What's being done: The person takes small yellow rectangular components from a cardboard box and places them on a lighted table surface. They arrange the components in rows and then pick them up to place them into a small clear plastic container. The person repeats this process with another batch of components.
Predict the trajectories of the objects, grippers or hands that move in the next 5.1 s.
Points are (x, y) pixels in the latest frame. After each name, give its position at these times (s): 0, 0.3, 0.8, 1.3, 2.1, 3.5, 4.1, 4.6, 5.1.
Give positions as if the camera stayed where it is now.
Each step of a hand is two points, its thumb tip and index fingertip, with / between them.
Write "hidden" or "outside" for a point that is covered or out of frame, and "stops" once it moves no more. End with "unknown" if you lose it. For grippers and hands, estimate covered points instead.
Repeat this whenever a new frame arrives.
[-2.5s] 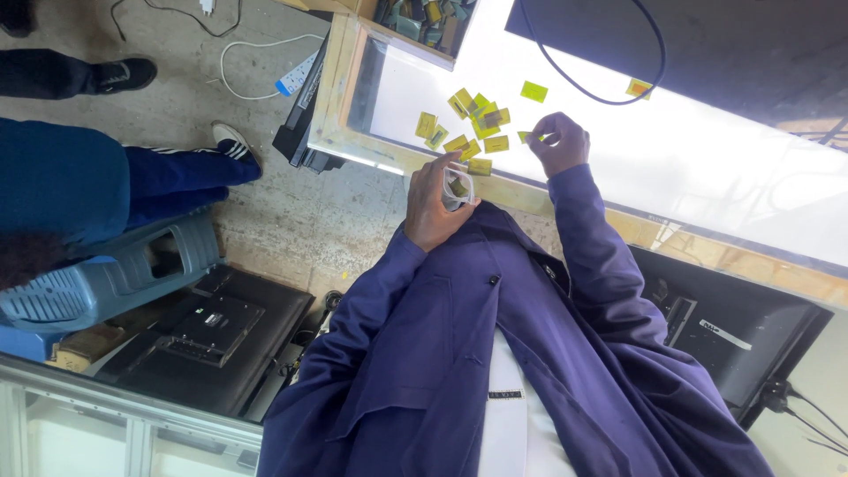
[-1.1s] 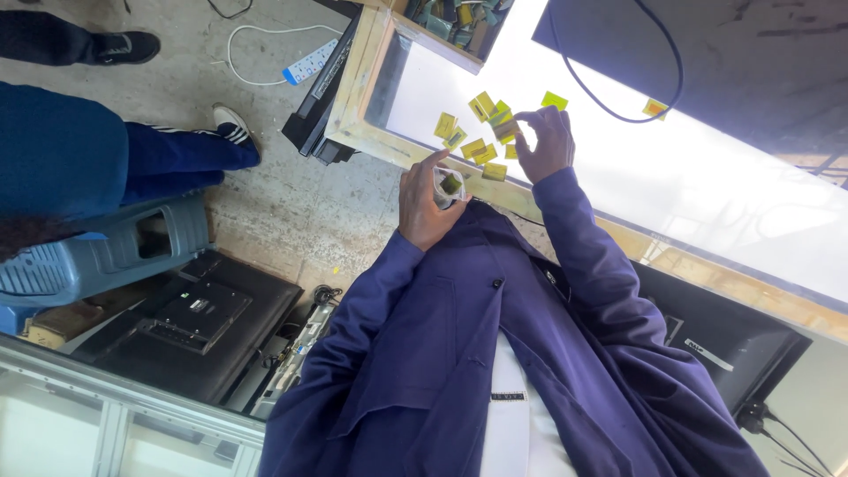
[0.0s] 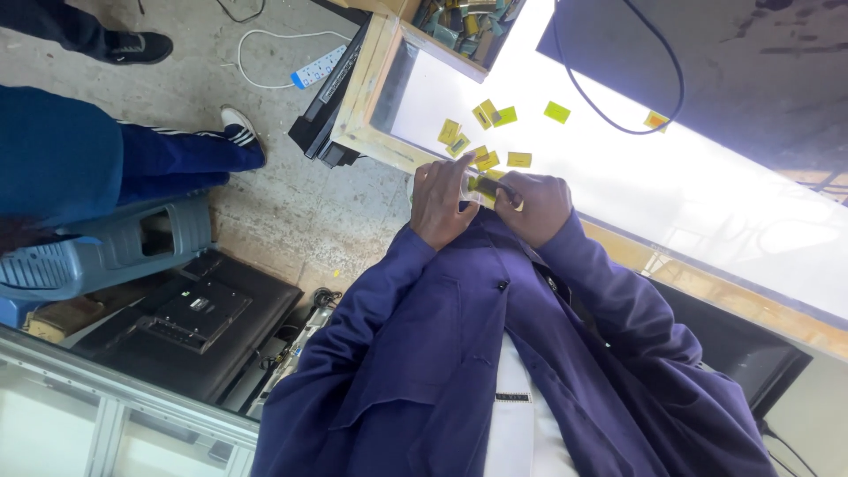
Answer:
small clear zip bag: (473, 187) (477, 190) (459, 194) (436, 202) (418, 193) (413, 178) (412, 182) (440, 177) (456, 173)
yellow film component: (486, 114) (486, 114) (486, 114) (486, 114) (482, 115) (495, 169) (478, 156) (478, 150) (476, 146)
left hand: (473, 200)/(473, 152) (478, 201)/(483, 158) (476, 209)/(458, 155) (460, 223)/(440, 168) (439, 200)/(414, 158) (437, 189)/(406, 146) (434, 197)/(407, 150) (459, 196)/(443, 146) (472, 189)/(460, 144)
right hand: (495, 194)/(505, 196) (482, 199)/(487, 187) (487, 184)/(482, 176) (490, 155)/(485, 148) (490, 127)/(495, 112) (481, 183)/(503, 162) (485, 171)/(489, 146) (474, 163)/(491, 136) (474, 159)/(489, 142)

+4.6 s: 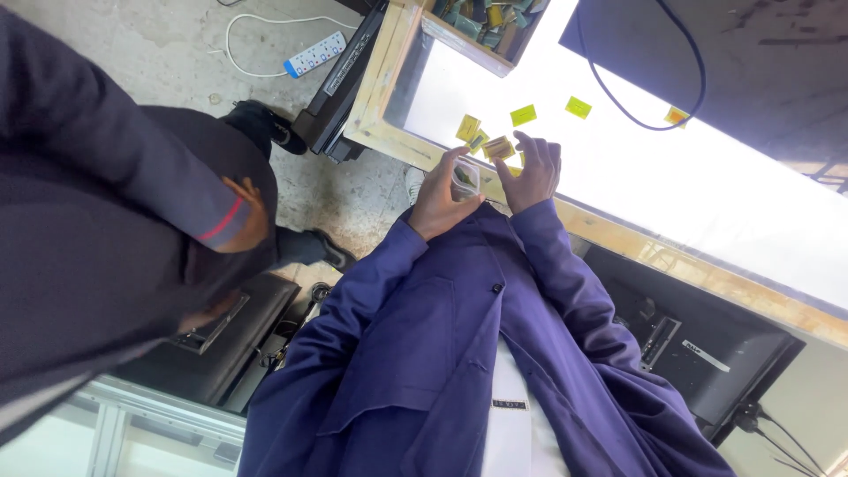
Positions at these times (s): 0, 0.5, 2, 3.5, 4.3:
small clear zip bag: (465, 179) (480, 174) (494, 179) (438, 179) (443, 180)
left hand: (485, 198)/(469, 147) (497, 191)/(484, 143) (503, 193)/(496, 149) (457, 189)/(435, 150) (461, 193)/(439, 151)
right hand: (495, 162)/(514, 134) (495, 158)/(511, 140) (502, 193)/(515, 188) (484, 142)/(489, 136) (478, 145)/(481, 139)

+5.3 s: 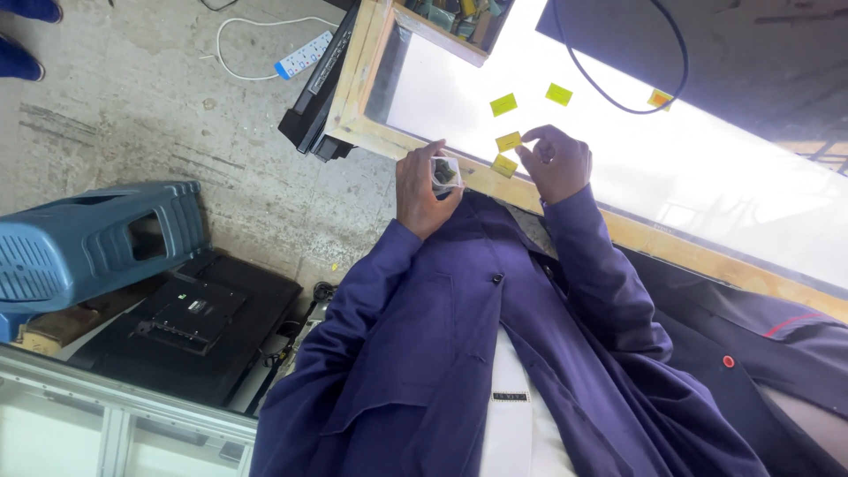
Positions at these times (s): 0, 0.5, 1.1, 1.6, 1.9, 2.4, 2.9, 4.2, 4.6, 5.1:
small clear zip bag: (445, 175) (453, 176) (451, 175) (445, 175) (449, 175) (463, 171) (464, 172) (453, 175) stops
yellow-green film component: (504, 105) (504, 105) (504, 105) (504, 105) (504, 105) (504, 105) (504, 105) (501, 108) (490, 125) (489, 124)
yellow film component: (509, 142) (509, 142) (509, 142) (509, 142) (506, 142) (490, 144) (490, 144) hidden hidden hidden
yellow film component: (505, 166) (507, 166) (517, 144) (509, 137) (506, 142) (487, 170) hidden hidden hidden hidden
left hand: (457, 186)/(442, 143) (470, 188)/(452, 145) (466, 187)/(447, 145) (460, 187)/(441, 145) (463, 188)/(446, 146) (474, 186)/(463, 139) (475, 188)/(465, 142) (467, 188)/(450, 143) stops
right hand: (524, 150)/(526, 140) (511, 175)/(515, 166) (519, 150)/(520, 146) (508, 141)/(530, 135) (504, 148)/(519, 139) (484, 177)/(499, 171) (510, 154)/(516, 149) (510, 110)/(510, 98) (512, 126)/(510, 116) (494, 132)/(495, 118)

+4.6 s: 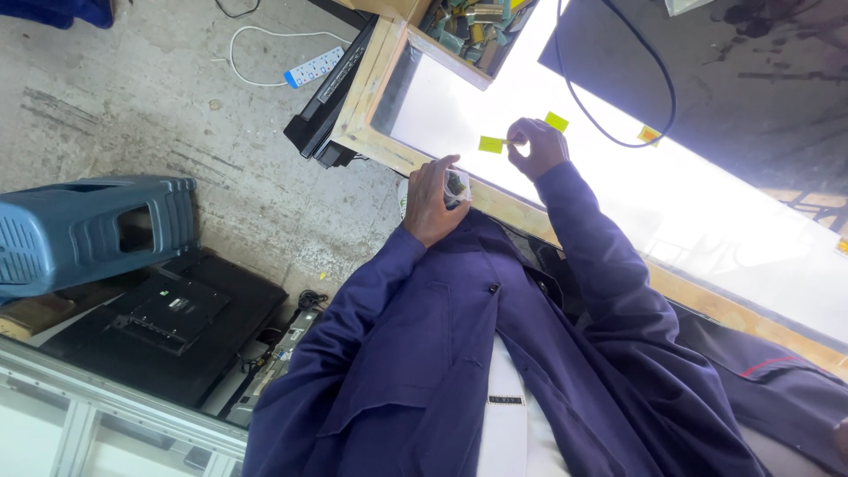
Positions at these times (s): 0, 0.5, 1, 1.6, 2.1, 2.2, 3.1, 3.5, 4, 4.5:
small clear zip bag: (456, 187) (457, 186) (457, 184) (472, 192) (469, 188) (474, 187) (509, 184) (544, 179) (562, 152) (542, 30)
yellow-green film component: (492, 144) (491, 144) (488, 173) hidden hidden hidden hidden hidden hidden hidden
left hand: (468, 201)/(457, 156) (468, 200)/(458, 156) (465, 201)/(456, 155) (477, 204)/(478, 162) (483, 202)/(473, 155) (487, 204)/(479, 155) (514, 198)/(524, 154) (543, 195)/(553, 148) (569, 187)/(545, 106) (528, 21)/(538, 7)
right hand: (512, 148)/(511, 138) (495, 152)/(497, 138) (487, 183)/(491, 169) (473, 190)/(477, 186) (558, 137)/(565, 129) (557, 131)/(566, 119) (507, 189)/(519, 177) (555, 191)/(556, 183) (588, 160)/(585, 157) (569, 49)/(565, 50)

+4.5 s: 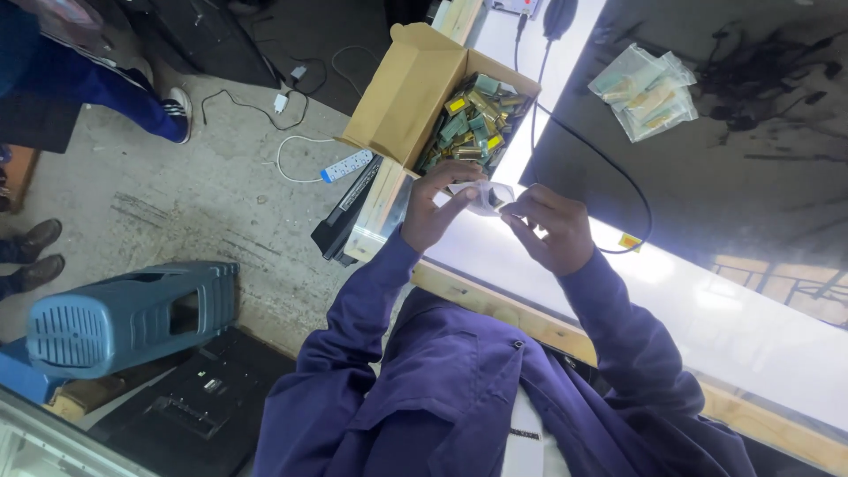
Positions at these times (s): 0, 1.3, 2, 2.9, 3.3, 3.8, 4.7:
small clear zip bag: (485, 197) (470, 197) (473, 209) (463, 223) (467, 183) (465, 137) (452, 156)
clear zip bag with a few yellow components: (643, 90) (643, 90) (643, 90) (643, 90) (643, 90) (645, 92) (555, 180)
left hand: (474, 190)/(483, 178) (462, 186)/(465, 186) (468, 202)/(468, 201) (463, 218)/(458, 217) (460, 163)/(453, 161) (463, 133)/(454, 105) (510, 204)/(506, 173)
right hand: (505, 214)/(503, 212) (490, 208)/(491, 208) (484, 211)/(488, 209) (465, 221)/(471, 222) (483, 166)/(486, 169) (635, 91)/(642, 102) (566, 195)/(573, 197)

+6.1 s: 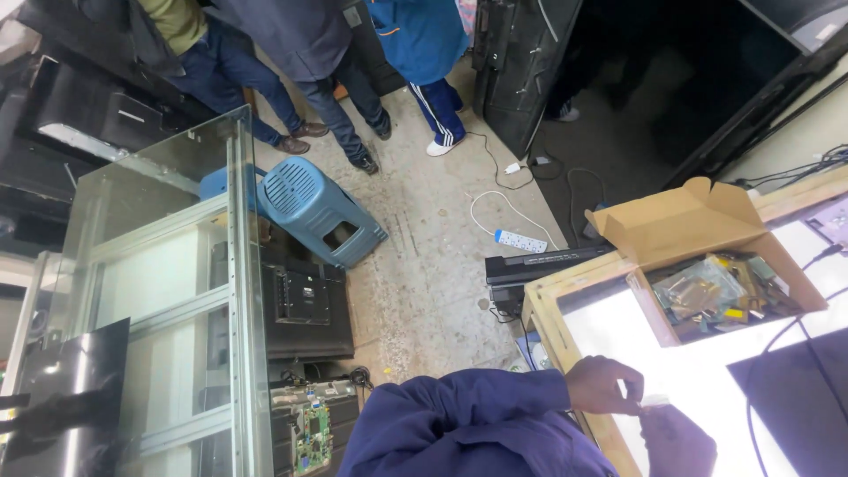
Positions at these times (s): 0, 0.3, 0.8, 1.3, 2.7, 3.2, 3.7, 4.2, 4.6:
clear zip bag with a few yellow components: (653, 407) (646, 407) (684, 400) (663, 420) (699, 462) (700, 475) stops
left hand: (641, 410)/(635, 405) (630, 381)/(631, 379) (681, 375)/(667, 372) (639, 392)/(660, 395) (657, 416)/(664, 418) (644, 426)/(651, 432) (637, 412)/(633, 414) (617, 382)/(652, 380) (601, 379)/(641, 378)
right hand: (649, 411)/(641, 415) (657, 430)/(659, 447) (639, 432)/(738, 426) (686, 450)/(709, 449) outside outside outside (650, 397)/(674, 378) (643, 406)/(664, 389)

